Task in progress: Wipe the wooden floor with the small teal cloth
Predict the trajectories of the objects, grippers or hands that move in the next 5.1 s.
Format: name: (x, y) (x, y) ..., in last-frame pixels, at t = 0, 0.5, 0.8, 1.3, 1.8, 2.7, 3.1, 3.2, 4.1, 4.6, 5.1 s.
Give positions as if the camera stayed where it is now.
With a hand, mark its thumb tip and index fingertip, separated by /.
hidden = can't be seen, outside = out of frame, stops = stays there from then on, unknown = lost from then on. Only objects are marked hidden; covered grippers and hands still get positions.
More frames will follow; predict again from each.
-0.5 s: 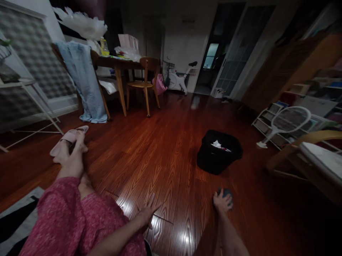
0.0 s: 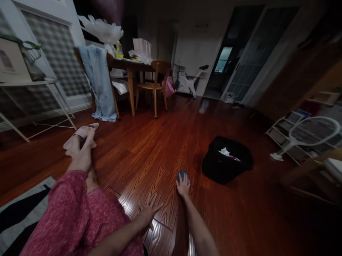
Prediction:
small teal cloth: (183, 178) (166, 201) (168, 205) (158, 195) (167, 206) (165, 208) (154, 199) (166, 220) (166, 229) (132, 184) (164, 213)
left hand: (163, 215)/(161, 197) (160, 233)/(159, 196) (166, 236)/(168, 200) (164, 202)/(162, 188) (167, 221)/(173, 208) (164, 222)/(172, 211) (158, 222)/(162, 204) (163, 248)/(172, 231) outside/(173, 238) (137, 188)/(137, 179) (164, 237)/(171, 217)
right hand: (177, 181)/(179, 174) (163, 204)/(164, 194) (190, 215)/(191, 204) stops

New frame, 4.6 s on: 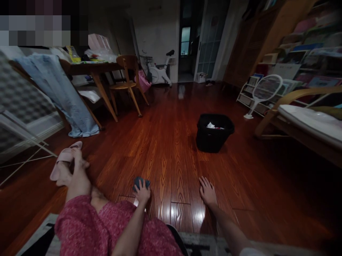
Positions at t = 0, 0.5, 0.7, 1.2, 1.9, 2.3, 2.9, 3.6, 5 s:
small teal cloth: (141, 186) (179, 196) (182, 198) (152, 187) (146, 186) (185, 204) (148, 186) (160, 185) (181, 204)
left hand: (147, 187)/(145, 179) (186, 214)/(186, 196) (186, 212)/(189, 200) (162, 190)/(156, 182) (155, 187)/(152, 180) (191, 222)/(191, 207) (156, 190)/(152, 181) (167, 190)/(165, 183) (190, 223)/(189, 207)

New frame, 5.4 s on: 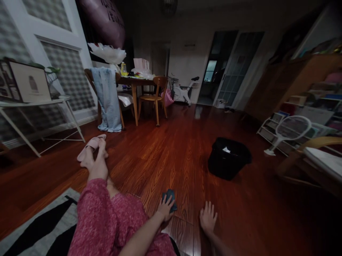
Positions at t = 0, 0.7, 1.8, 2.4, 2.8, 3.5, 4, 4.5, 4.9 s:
small teal cloth: (169, 201) (175, 201) (168, 205) (209, 214) (167, 207) (217, 231) (220, 234) outside outside
left hand: (175, 215)/(175, 200) (161, 208)/(159, 192) (161, 207)/(160, 194) (160, 209)/(158, 196) (159, 208)/(158, 196) (157, 208)/(156, 197) (158, 213)/(161, 201) (173, 231)/(179, 219) (190, 249)/(203, 238)
right hand: (203, 210)/(204, 202) (171, 211)/(168, 201) (167, 218)/(164, 208) (200, 207)/(205, 204) (166, 220)/(162, 209) (206, 228)/(211, 220) (219, 248)/(215, 232) outside/(263, 254) outside

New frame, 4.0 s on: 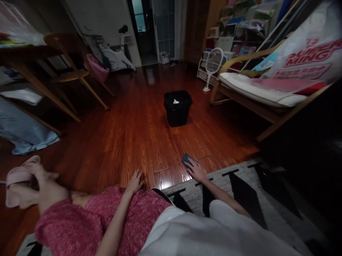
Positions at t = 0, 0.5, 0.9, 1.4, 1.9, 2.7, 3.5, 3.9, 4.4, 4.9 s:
small teal cloth: (188, 161) (213, 159) (232, 156) (246, 152) (228, 137) (175, 139) (195, 145) (192, 145) (176, 159) (208, 158)
left hand: (143, 181)/(142, 172) (158, 183)/(160, 172) (172, 183)/(178, 171) (175, 187)/(175, 162) (175, 188)/(174, 162) (178, 186)/(175, 161) (179, 185)/(176, 160) (181, 181)/(175, 159) (162, 179)/(165, 165) (160, 182)/(161, 167)
right hand: (189, 169)/(184, 163) (206, 160)/(210, 155) (224, 155)/(229, 153) (238, 149)/(244, 149) (222, 136)/(226, 134) (173, 145)/(171, 140) (191, 149)/(192, 144) (190, 148)/(189, 142) (174, 164)/(171, 158) (204, 160)/(205, 154)

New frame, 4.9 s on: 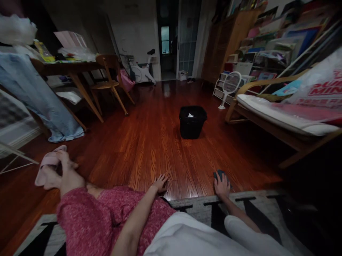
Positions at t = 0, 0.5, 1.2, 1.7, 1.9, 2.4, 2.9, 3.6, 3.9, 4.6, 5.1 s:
small teal cloth: (220, 178) (170, 182) (204, 178) (179, 179) (209, 175) (178, 180) (170, 177) (175, 165) (179, 180) (181, 164) (185, 182)
left hand: (166, 192)/(168, 177) (164, 192)/(163, 176) stops
right hand: (215, 179)/(216, 173) (169, 190)/(166, 181) (196, 179)/(199, 172) (180, 186)/(175, 179) (206, 178)/(205, 171) (175, 187)/(173, 178) (171, 185)/(166, 177) (171, 169)/(171, 163) (178, 188)/(175, 180) (177, 169)/(178, 162) (183, 188)/(181, 180)

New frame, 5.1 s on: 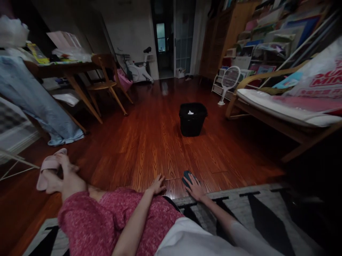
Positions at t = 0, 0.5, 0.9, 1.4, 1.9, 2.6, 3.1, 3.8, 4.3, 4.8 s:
small teal cloth: (188, 179) (182, 167) (180, 182) (175, 166) (179, 179) (182, 181) (176, 167) (184, 179) (181, 165) (190, 175)
right hand: (186, 186)/(183, 177) (177, 173)/(177, 165) (178, 190)/(176, 180) (170, 174)/(170, 165) (177, 186)/(174, 177) (180, 189)/(177, 180) (174, 173)/(172, 165) (184, 188)/(180, 179) (178, 171)/(177, 164) (188, 181)/(185, 174)

